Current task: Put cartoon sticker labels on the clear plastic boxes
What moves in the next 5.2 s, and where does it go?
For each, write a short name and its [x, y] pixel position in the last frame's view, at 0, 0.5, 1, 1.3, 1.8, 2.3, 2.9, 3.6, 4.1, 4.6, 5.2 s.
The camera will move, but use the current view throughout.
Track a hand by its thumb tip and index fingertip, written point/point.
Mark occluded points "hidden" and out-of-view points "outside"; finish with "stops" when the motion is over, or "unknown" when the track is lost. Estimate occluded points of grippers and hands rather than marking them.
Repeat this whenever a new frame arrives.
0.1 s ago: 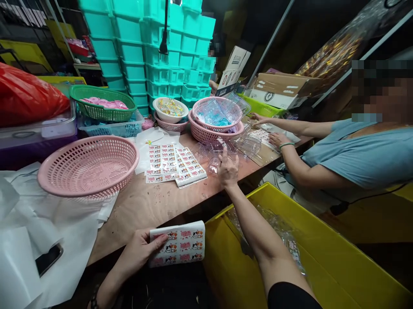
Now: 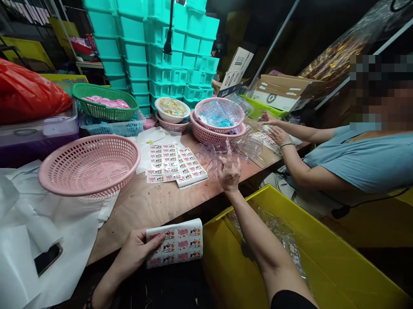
cartoon sticker sheet: [176, 244] [166, 245] [172, 227] [167, 221] [164, 218] [167, 217] [169, 219] [169, 219] [172, 265] [110, 291] [119, 258]
clear plastic box: [223, 166] [162, 195] [160, 199] [157, 197] [155, 199] [157, 198] [158, 200] [158, 197] [143, 192] [102, 232] [112, 226]
cartoon sticker: [228, 145] [207, 155] [185, 167] [183, 162] [181, 158] [186, 163] hidden hidden [161, 150] [97, 195] [99, 189]
left hand: [166, 233]/[169, 237] [153, 238]/[152, 246] [160, 229]/[163, 229] [155, 225]/[168, 212] [154, 223]/[160, 224] [157, 220]/[165, 217] [156, 223]/[160, 226] [154, 217]/[163, 215] [145, 242]/[144, 256] [76, 278]/[107, 244] [89, 283]/[99, 285]
right hand: [220, 162]/[223, 147] [163, 203]/[152, 193] [173, 191]/[189, 163] [168, 189]/[186, 159] [166, 191]/[182, 157] [168, 190]/[187, 161] [160, 184]/[188, 164] [162, 180]/[177, 160] [141, 202]/[163, 152] [115, 218]/[97, 196] [117, 219]/[95, 190]

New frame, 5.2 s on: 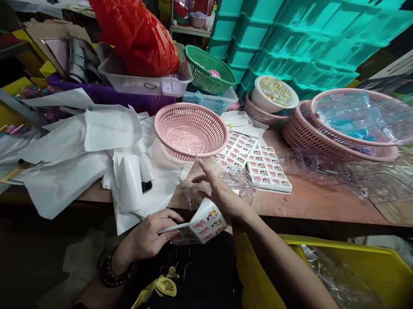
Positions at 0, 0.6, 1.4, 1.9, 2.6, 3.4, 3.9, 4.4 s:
cartoon sticker sheet: [200, 225] [177, 261] [191, 254] [189, 252] [189, 251] [227, 251] [254, 259] [246, 266]
clear plastic box: [199, 195] [223, 196] [233, 219] [230, 217] [228, 216] outside outside outside
cartoon sticker: [197, 158] [272, 156] [243, 231] [234, 226] [224, 221] hidden hidden hidden
left hand: [177, 229]/[182, 235] [170, 229]/[174, 235] [213, 226]/[214, 196] [213, 227]/[214, 198] [211, 224]/[214, 197] [240, 217]/[227, 195] [246, 207]/[221, 216] [243, 246]/[239, 243]
right hand: [201, 191]/[199, 158] [231, 188]/[273, 162] [265, 229]/[262, 235] [245, 223]/[249, 226] [229, 217]/[242, 222] outside/[322, 268] [280, 266]/[279, 241] [257, 250]/[257, 254]

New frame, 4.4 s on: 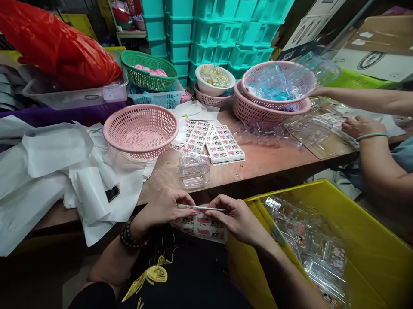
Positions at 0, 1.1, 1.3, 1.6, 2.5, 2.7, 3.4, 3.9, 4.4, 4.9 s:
cartoon sticker sheet: [200, 224] [194, 225] [201, 237] [164, 233] [175, 236] [175, 236] [176, 234] [183, 243] [202, 224] [203, 225]
clear plastic box: [195, 174] [195, 174] [195, 174] [196, 174] [191, 187] [189, 185] [187, 184] [207, 197] [317, 230] [329, 244]
cartoon sticker: hidden [227, 207] [233, 160] [234, 163] [194, 192] [190, 191] [190, 191] [204, 208] hidden hidden
left hand: [197, 210]/[195, 209] [189, 214]/[183, 212] [184, 216]/[179, 215] [164, 184]/[175, 198] [188, 201]/[184, 176] [187, 199]/[183, 175] [188, 199]/[183, 175] [196, 213]/[192, 185] [199, 184]/[180, 160] [197, 204]/[194, 181]
right hand: [205, 208]/[208, 212] [229, 196]/[222, 193] [212, 174]/[227, 157] [210, 175]/[236, 164] [197, 185]/[198, 189] [194, 184]/[195, 187] [189, 185]/[193, 187] [211, 200]/[211, 184] [294, 210]/[342, 195] [199, 200]/[201, 203]

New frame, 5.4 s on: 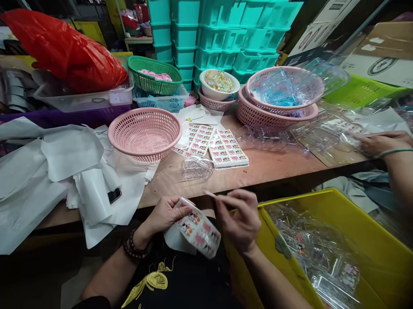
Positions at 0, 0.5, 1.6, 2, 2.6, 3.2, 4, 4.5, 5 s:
cartoon sticker sheet: [197, 229] [166, 237] [160, 256] [156, 251] [154, 254] [152, 251] [155, 252] [176, 236] [191, 217]
clear plastic box: [197, 170] [195, 170] [190, 199] [184, 188] [188, 186] [186, 192] [185, 193] [298, 184] hidden
clear plastic box: hidden hidden [232, 167] [204, 169] [201, 172] stops
cartoon sticker: [210, 194] [228, 150] [244, 155] [223, 153] [211, 170] [186, 196] [187, 197] hidden hidden
left hand: [193, 208]/[194, 209] [181, 174]/[186, 177] [186, 197]/[185, 190] [172, 183]/[179, 182] [176, 192]/[182, 178] [179, 201]/[184, 180] [184, 200]/[181, 181] [180, 179]/[180, 174] [175, 171]/[175, 170]
right hand: [221, 198]/[220, 192] [208, 173]/[228, 151] [233, 158]/[239, 155] [198, 177]/[222, 153] [212, 177]/[214, 174] [188, 193]/[199, 196] [187, 192]/[200, 193] [278, 189]/[312, 191] unknown

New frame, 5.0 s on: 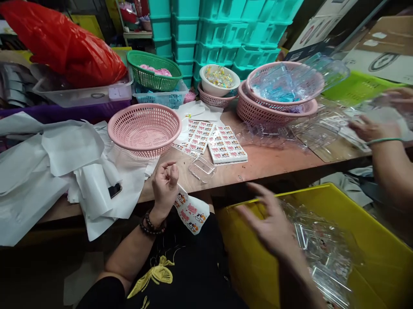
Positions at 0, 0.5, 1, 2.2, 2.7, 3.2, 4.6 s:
cartoon sticker sheet: [191, 210] [197, 211] [186, 224] [185, 211] [184, 219] [183, 229] [208, 221]
clear plastic box: [202, 169] [202, 169] [202, 169] [185, 172] [192, 176] [189, 176] [382, 263]
cartoon sticker: hidden hidden [196, 204] [221, 152] [196, 179] [191, 178] [376, 257]
left hand: [175, 166]/[175, 165] [191, 199]/[189, 177] [194, 213]/[184, 212] [196, 186]/[176, 156] unknown

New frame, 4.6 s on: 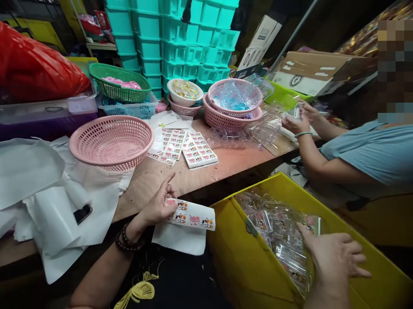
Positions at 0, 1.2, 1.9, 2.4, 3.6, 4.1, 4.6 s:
cartoon sticker sheet: [186, 224] [182, 227] [129, 230] [130, 237] [133, 239] [145, 244] [184, 212]
clear plastic box: hidden hidden [205, 146] [171, 178] [167, 186] [220, 175] hidden
cartoon sticker: hidden [189, 201] [190, 182] [191, 165] [169, 188] hidden hidden
left hand: [179, 204]/[174, 172] [181, 196]/[182, 197] [153, 173]/[168, 174] [160, 182]/[170, 175] [165, 191]/[164, 178] [173, 188]/[171, 174] [172, 167]/[164, 187]
right hand: [297, 205]/[331, 205] [194, 202]/[187, 204] [199, 144]/[200, 131] [188, 173]/[191, 167] [168, 182]/[178, 184] [217, 182]/[227, 167] unknown

